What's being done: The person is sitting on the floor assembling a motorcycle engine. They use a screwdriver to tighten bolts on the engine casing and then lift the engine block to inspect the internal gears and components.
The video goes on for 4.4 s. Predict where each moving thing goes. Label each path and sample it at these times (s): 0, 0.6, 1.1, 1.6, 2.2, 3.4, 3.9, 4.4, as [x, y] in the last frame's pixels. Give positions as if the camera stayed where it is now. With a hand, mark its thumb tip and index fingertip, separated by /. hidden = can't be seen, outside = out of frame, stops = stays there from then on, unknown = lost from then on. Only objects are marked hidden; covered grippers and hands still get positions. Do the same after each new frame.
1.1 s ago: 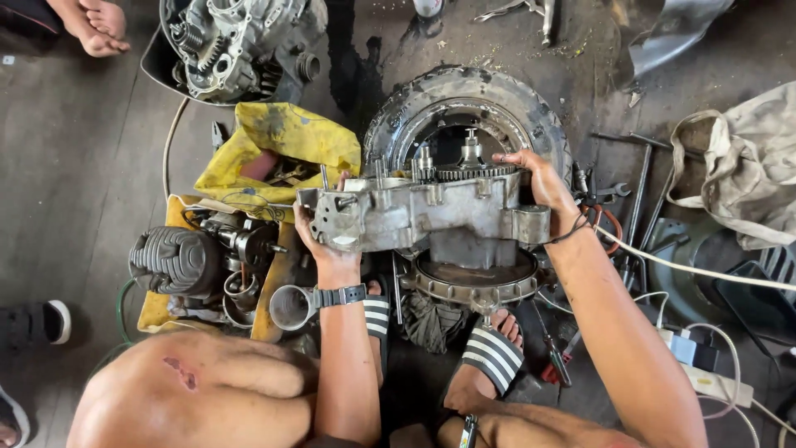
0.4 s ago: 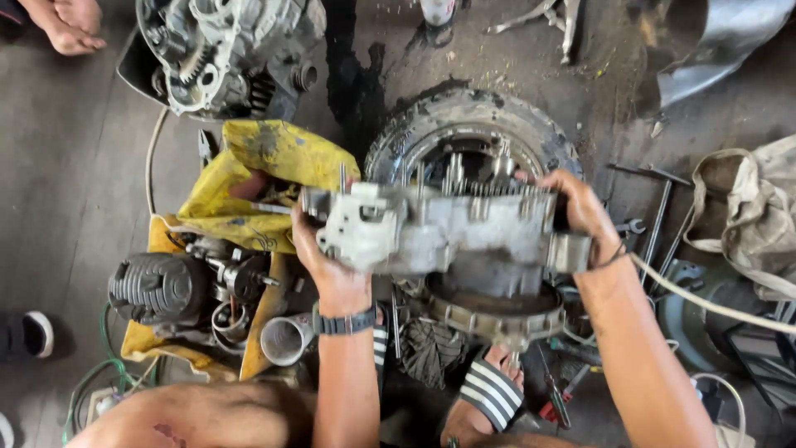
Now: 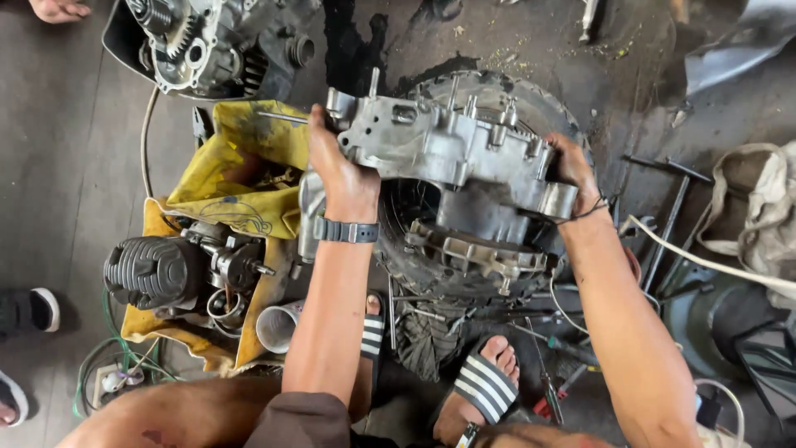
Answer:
silver metal engine casing with wheel hub: [454, 174] [465, 159] [472, 158] [469, 170] [476, 158] [468, 168] [461, 167] [478, 169]
left hand: [319, 101]/[340, 94] [338, 78]/[358, 76] [349, 68]/[351, 56] [402, 157]/[367, 134] [423, 203]/[442, 200] [417, 207]/[429, 194] [420, 205]/[428, 199] [191, 274]/[205, 243]
right hand: [550, 122]/[534, 131] [553, 133]/[543, 132] [565, 168]/[560, 153] [573, 230]/[549, 257] [578, 220]/[555, 262] [570, 227]/[552, 254] [593, 230]/[586, 239] [641, 242]/[645, 239]

